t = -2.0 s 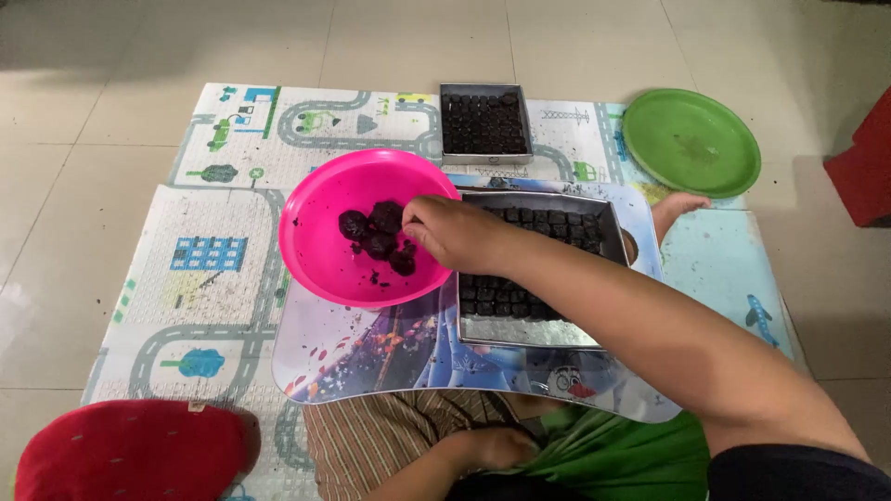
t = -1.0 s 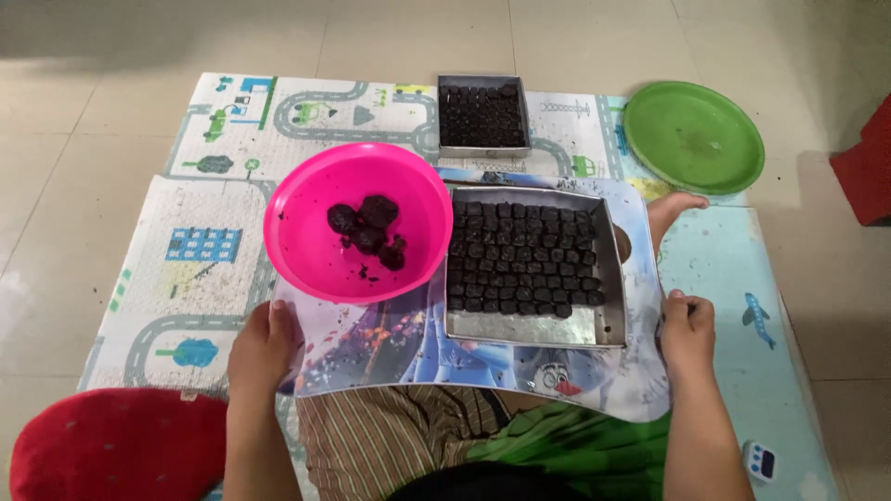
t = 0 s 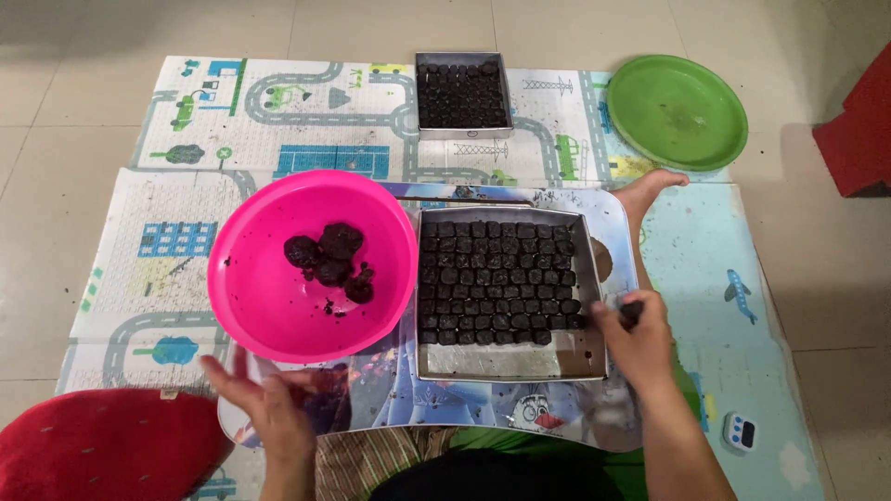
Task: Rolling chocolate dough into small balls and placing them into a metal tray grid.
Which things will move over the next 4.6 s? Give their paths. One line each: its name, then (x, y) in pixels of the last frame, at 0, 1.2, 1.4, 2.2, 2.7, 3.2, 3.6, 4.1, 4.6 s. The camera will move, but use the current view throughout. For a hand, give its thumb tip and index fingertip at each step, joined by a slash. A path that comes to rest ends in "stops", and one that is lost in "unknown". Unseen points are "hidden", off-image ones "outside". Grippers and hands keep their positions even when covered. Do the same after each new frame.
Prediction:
hand-sized lump of chocolate dough: (631, 313) (604, 294) (526, 258) (482, 225) (472, 235) (471, 232) (469, 227) (464, 227) (448, 230)
left hand: (265, 374)/(205, 362) (386, 411)/(381, 398) (485, 338)/(476, 295) (466, 225)/(473, 217) (474, 240)/(468, 225) (474, 239)/(464, 226) (469, 235)/(460, 221) (466, 234)/(459, 220) (461, 232)/(457, 228)
right hand: (600, 311)/(626, 305) (590, 303)/(589, 278) (508, 259)/(502, 252) (476, 233)/(470, 205) (487, 247)/(466, 207) (492, 229)/(475, 215) (494, 235)/(480, 219) (485, 287)/(487, 286) (436, 251)/(418, 208)

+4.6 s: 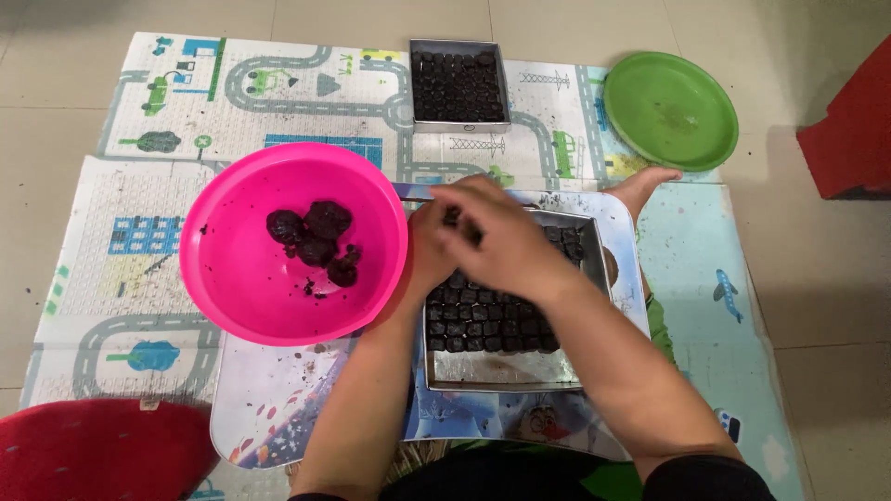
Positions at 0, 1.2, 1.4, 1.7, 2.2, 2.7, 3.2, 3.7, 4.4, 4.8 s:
hand-sized lump of chocolate dough: (452, 217) (473, 231) (475, 231) (475, 233) (495, 225) (508, 230) (505, 238) (495, 237) (489, 239) (495, 232)
left hand: (466, 220)/(462, 216) (477, 231)/(480, 221) (476, 229)/(480, 222) (473, 227)/(479, 223) (470, 221)/(478, 210) (474, 225)/(477, 210) (471, 222)/(476, 207) (474, 223)/(477, 206) (472, 229)/(475, 204) (462, 222)/(473, 195)
right hand: (446, 237)/(429, 191) (486, 237)/(484, 223) (486, 237)/(484, 223) (484, 236)/(483, 223) (499, 231)/(497, 216) (508, 228)/(496, 216) (505, 230)/(490, 226) (501, 236)/(482, 231) (479, 249)/(482, 230) (397, 263)/(392, 198)

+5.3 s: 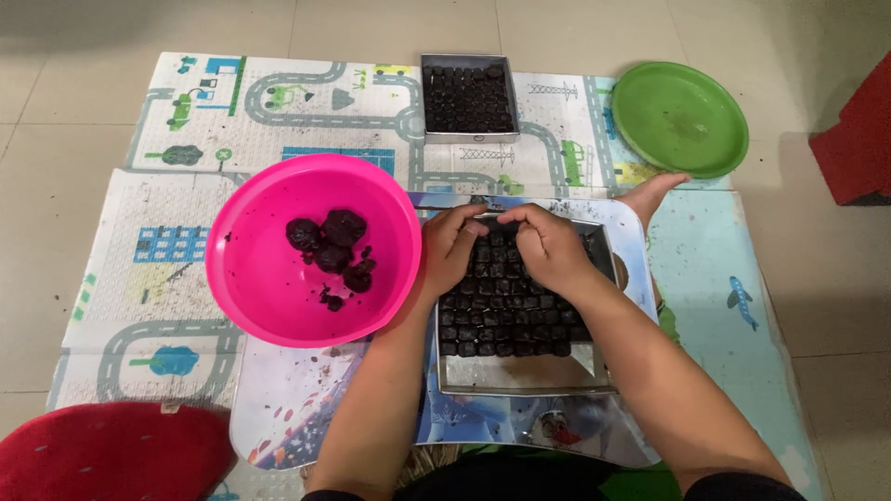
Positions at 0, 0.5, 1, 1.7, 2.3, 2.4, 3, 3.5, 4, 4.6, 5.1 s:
hand-sized lump of chocolate dough: (512, 227) (535, 204) (535, 200) (521, 255) (529, 259) (529, 259) (532, 257) (501, 258) (495, 256) (506, 240) (490, 220)
left hand: (470, 224)/(485, 209) (464, 220)/(482, 205) (470, 207)/(476, 198) (454, 207)/(460, 190) (454, 207)/(458, 190) (454, 207)/(458, 191) (454, 208)/(458, 190) (455, 208)/(459, 191) (456, 210)/(460, 191) (458, 209)/(463, 194) (475, 215)/(482, 222)
right hand: (527, 228)/(503, 222) (532, 211)/(521, 192) (524, 201)/(513, 185) (522, 263)/(520, 247) (526, 267)/(520, 251) (529, 268)/(522, 251) (527, 268)/(526, 250) (496, 264)/(491, 247) (493, 264)/(488, 247) (502, 251)/(493, 236) (483, 227)/(476, 197)

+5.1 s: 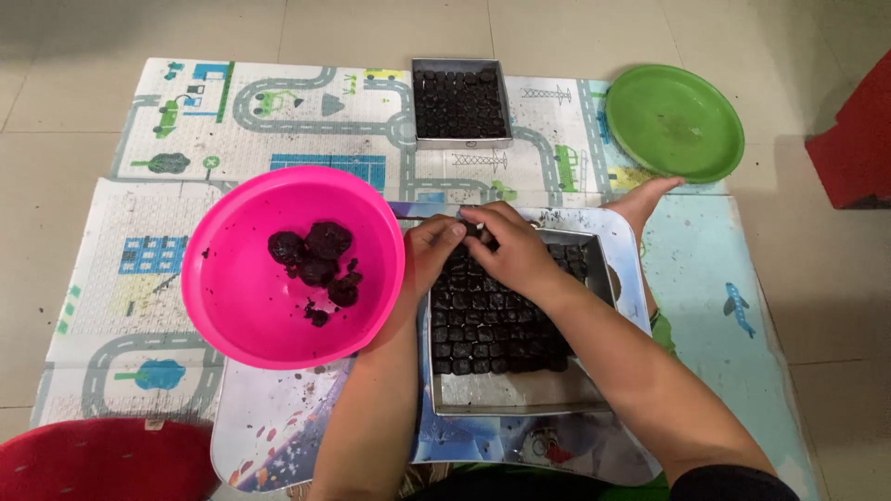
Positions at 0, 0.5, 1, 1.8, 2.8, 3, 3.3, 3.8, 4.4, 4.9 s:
right hand: (468, 238)/(461, 209) (471, 235)/(460, 207) (463, 244)/(460, 217) (465, 242)/(463, 228) (467, 242)/(463, 221) (462, 247)/(458, 218) (464, 247)/(462, 229) (462, 246)/(461, 227) (457, 251)/(460, 221) (457, 244)/(456, 214)

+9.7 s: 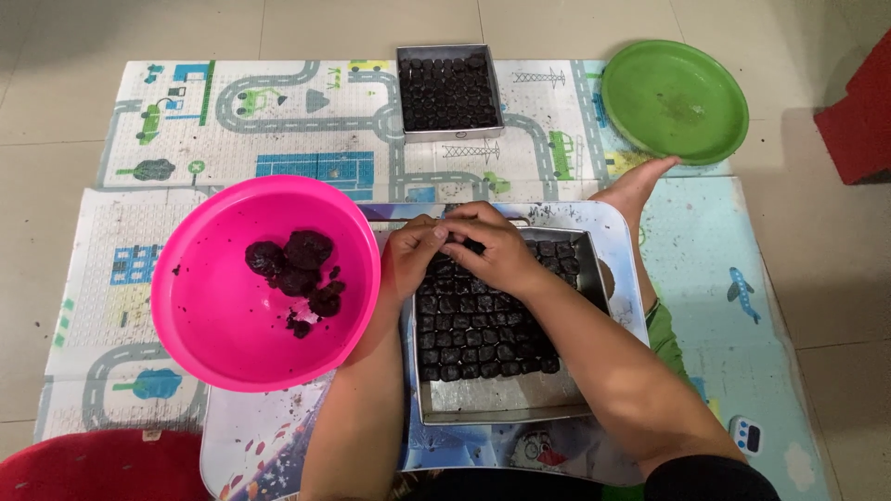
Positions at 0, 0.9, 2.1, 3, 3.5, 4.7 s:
hand-sized lump of chocolate dough: (469, 244) (471, 242) (471, 241) (465, 240) (469, 243) (482, 221)
left hand: (441, 225)/(457, 243) (453, 229)/(455, 252) (446, 229)/(454, 246) (440, 226)/(454, 242) (452, 229)/(455, 247) (425, 217)/(452, 213)
right hand: (443, 244)/(437, 224) (445, 243)/(446, 218) (447, 240)/(447, 229) (444, 246)/(442, 217) (442, 251)/(438, 220) (474, 223)/(465, 205)

